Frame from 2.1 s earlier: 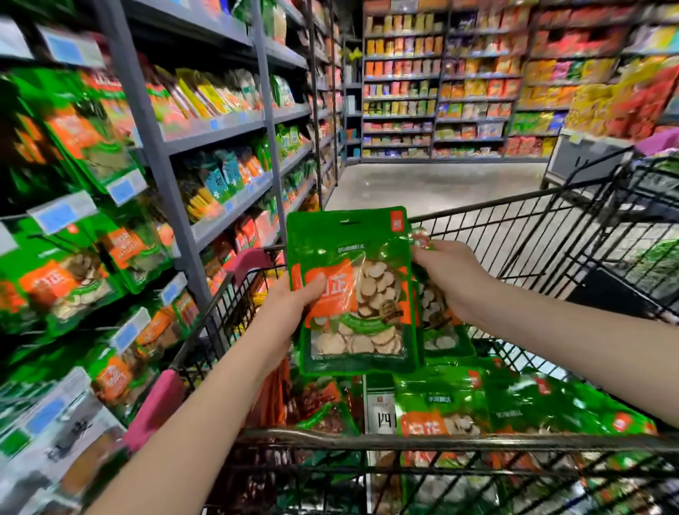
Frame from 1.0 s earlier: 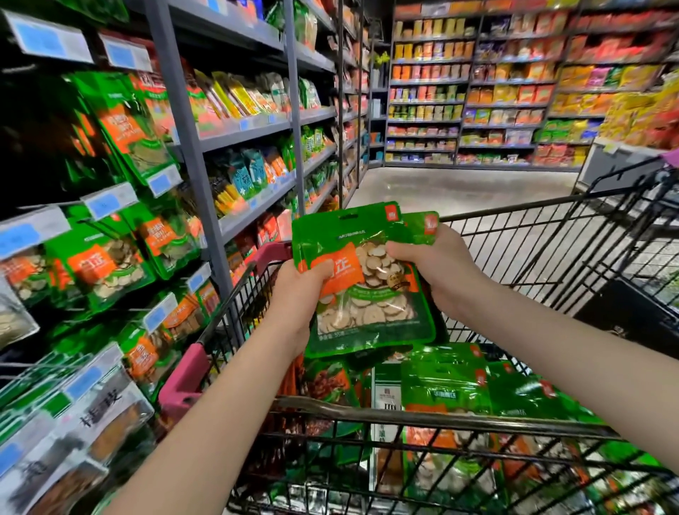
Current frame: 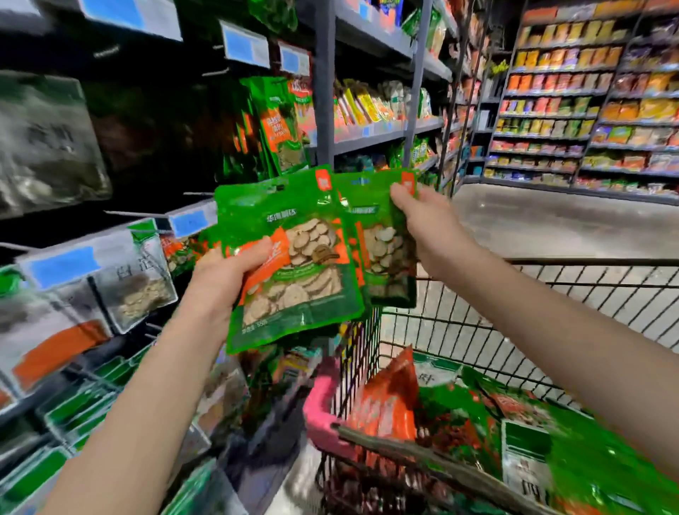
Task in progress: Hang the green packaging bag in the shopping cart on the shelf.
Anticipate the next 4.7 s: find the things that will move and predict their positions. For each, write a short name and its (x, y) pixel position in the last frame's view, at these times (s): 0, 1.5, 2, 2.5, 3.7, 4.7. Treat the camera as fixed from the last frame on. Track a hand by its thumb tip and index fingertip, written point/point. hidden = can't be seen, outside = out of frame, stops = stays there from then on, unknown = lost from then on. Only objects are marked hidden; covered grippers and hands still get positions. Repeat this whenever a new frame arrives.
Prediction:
green spice bag: (289, 260) (228, 305) (227, 302) (216, 303) (216, 299) (209, 309)
green spice bag: (377, 239) (255, 232) (240, 226) (233, 232) (233, 232) hidden
green spice bag: hidden hidden hidden (258, 289) (269, 286) (254, 249)
left hand: (278, 239)/(263, 239) (213, 291)/(208, 287) (211, 289)/(207, 285) (201, 291)/(200, 286) (200, 289)/(193, 296) (191, 295)/(184, 301)
right hand: (382, 180)/(377, 187) (275, 207)/(281, 214) (260, 214)/(269, 212) (249, 256)/(243, 265) (257, 257)/(261, 261) (280, 215)/(277, 226)

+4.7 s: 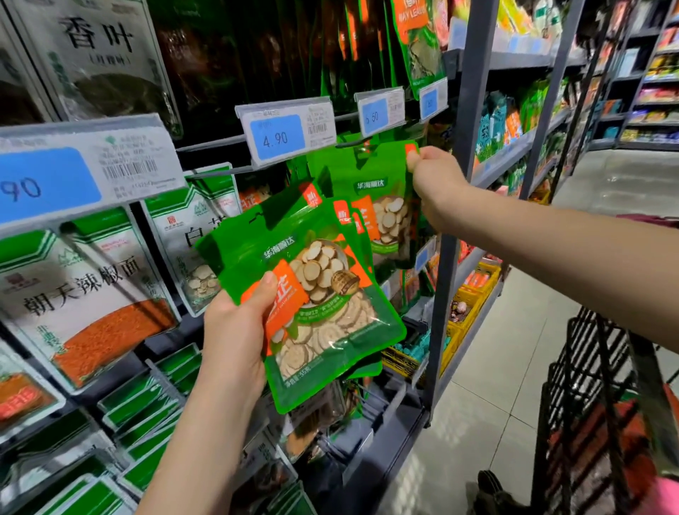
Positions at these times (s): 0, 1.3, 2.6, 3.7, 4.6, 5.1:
green spice bag: (306, 295) (312, 279) (321, 294) (308, 284) (326, 270) (330, 276)
green spice bag: (366, 207) (356, 159) hidden hidden hidden hidden
green spice bag: hidden (384, 253) (380, 197) (344, 194) hidden hidden
left hand: (279, 271)/(268, 281) (282, 260)/(263, 274) (285, 267)/(279, 274) (280, 253)/(267, 264) (298, 248)/(291, 252) (304, 251)/(295, 254)
right hand: (408, 153)/(401, 171) (368, 201)/(353, 221) (401, 145)/(389, 157) (363, 169)/(375, 173) (407, 139)/(400, 165) (401, 147)/(394, 169)

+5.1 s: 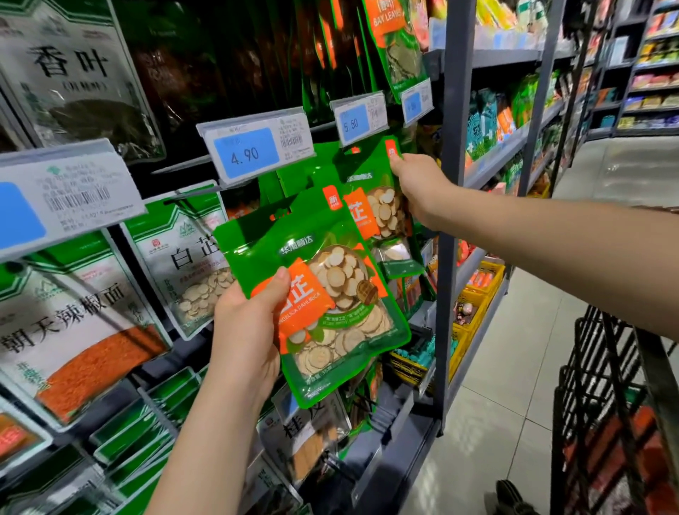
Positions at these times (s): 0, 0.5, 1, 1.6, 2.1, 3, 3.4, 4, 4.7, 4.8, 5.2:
green spice bag: (314, 294) (310, 295) (353, 251) (351, 217) (328, 215) (319, 223) stops
green spice bag: (366, 207) (341, 203) (326, 164) hidden hidden hidden hidden hidden hidden hidden hidden
left hand: (289, 268)/(280, 272) (286, 270)/(276, 271) (341, 218)/(321, 218) (350, 205)/(311, 159) (338, 239)/(316, 190) (348, 247)/(333, 210) outside outside outside outside outside
right hand: (386, 152)/(382, 175) (371, 162)/(368, 170) (370, 196)/(377, 211) (383, 172)/(387, 182) (344, 215)/(346, 179) (374, 231)/(369, 204) outside outside outside outside outside

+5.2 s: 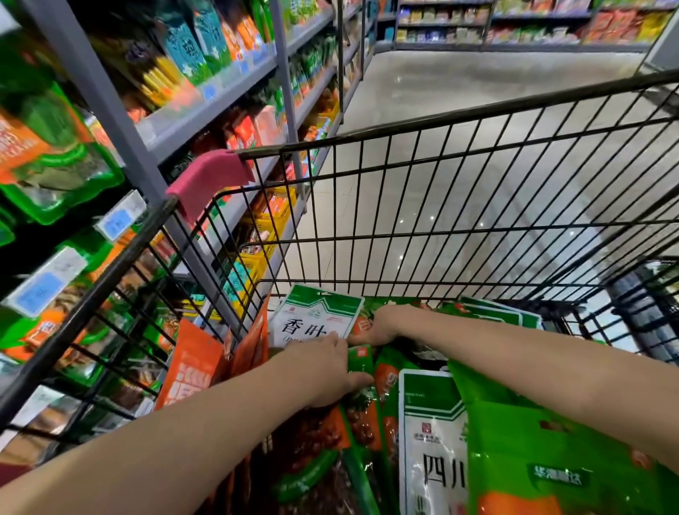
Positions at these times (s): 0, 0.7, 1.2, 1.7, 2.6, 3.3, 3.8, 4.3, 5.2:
green spice bag: hidden hidden (452, 250) (377, 326) (378, 314) (89, 270) outside outside outside
left hand: (373, 375)/(346, 334) (379, 375)/(352, 333) (398, 234)/(391, 254) (411, 327)/(377, 310) (307, 246)/(317, 224) outside unknown
right hand: (336, 345)/(381, 334) (428, 298)/(432, 291) (444, 221)/(454, 231) (395, 420)/(377, 387) (422, 265)/(416, 240) (176, 64)/(207, 95) outside/(66, 204) outside outside

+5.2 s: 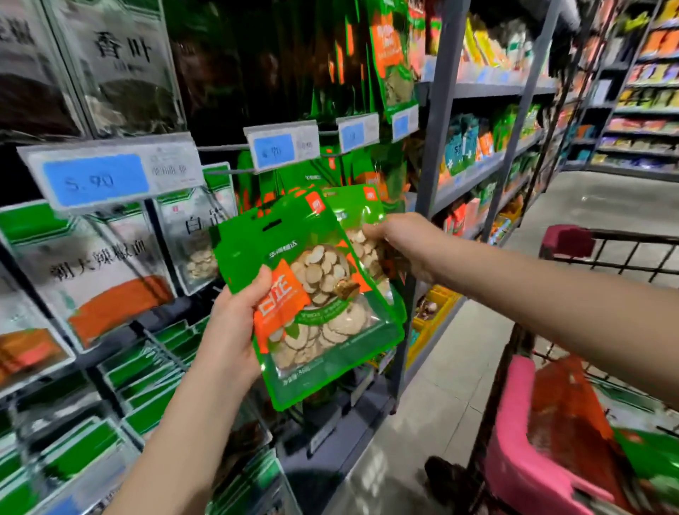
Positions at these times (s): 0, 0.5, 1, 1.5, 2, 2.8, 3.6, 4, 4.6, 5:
green spice bag: (308, 297) (296, 298) (292, 296) (289, 292) (296, 287) (294, 287) (276, 292) (285, 287) (290, 281) (306, 270)
green spice bag: (361, 250) (359, 207) (341, 204) (322, 201) (325, 190) (325, 190) hidden hidden hidden hidden
green spice bag: hidden hidden hidden hidden (350, 272) (339, 234) (357, 232) (361, 211) (329, 202) (321, 176)
left hand: (276, 266)/(287, 264) (269, 264)/(271, 260) (266, 264)/(268, 264) (263, 263)/(261, 265) (266, 252)/(277, 252) (260, 255)/(259, 255) (245, 257)/(239, 258) (253, 254)/(236, 260) (263, 247)/(258, 247) (279, 240)/(280, 242)
right hand: (362, 234)/(365, 236) (383, 184)/(383, 186) unknown

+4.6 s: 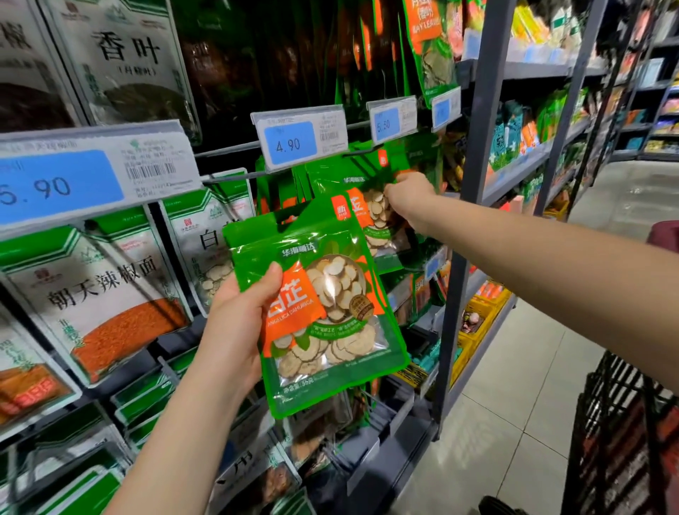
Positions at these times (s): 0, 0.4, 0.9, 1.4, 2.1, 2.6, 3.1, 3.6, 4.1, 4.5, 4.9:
green spice bag: (316, 305) (335, 290) (341, 279) (334, 290) (324, 291) (325, 295) (338, 283) (397, 233) (382, 214) (337, 212) (317, 213)
green spice bag: (359, 207) (349, 174) hidden hidden hidden hidden hidden hidden hidden hidden hidden
green spice bag: hidden (396, 273) (397, 240) (398, 212) (380, 203) (363, 200) (353, 176) hidden hidden hidden hidden
left hand: (283, 263)/(277, 264) (302, 255)/(303, 257) (305, 242)/(297, 243) (300, 250)/(295, 256) (295, 251)/(295, 254) (296, 251)/(296, 259) (313, 243)/(312, 244) (378, 224)/(347, 179) (384, 216)/(345, 172) (353, 233)/(339, 179) (322, 221)/(305, 182)
right hand: (388, 187)/(392, 184) (365, 221)/(355, 241) (400, 198)/(394, 201) (429, 178)/(426, 184) (398, 165)/(394, 166) (399, 171)/(398, 174) (374, 215)/(375, 242) (420, 191)/(418, 198) (401, 177)/(416, 175) (355, 212)/(360, 190) (332, 219)/(339, 187)

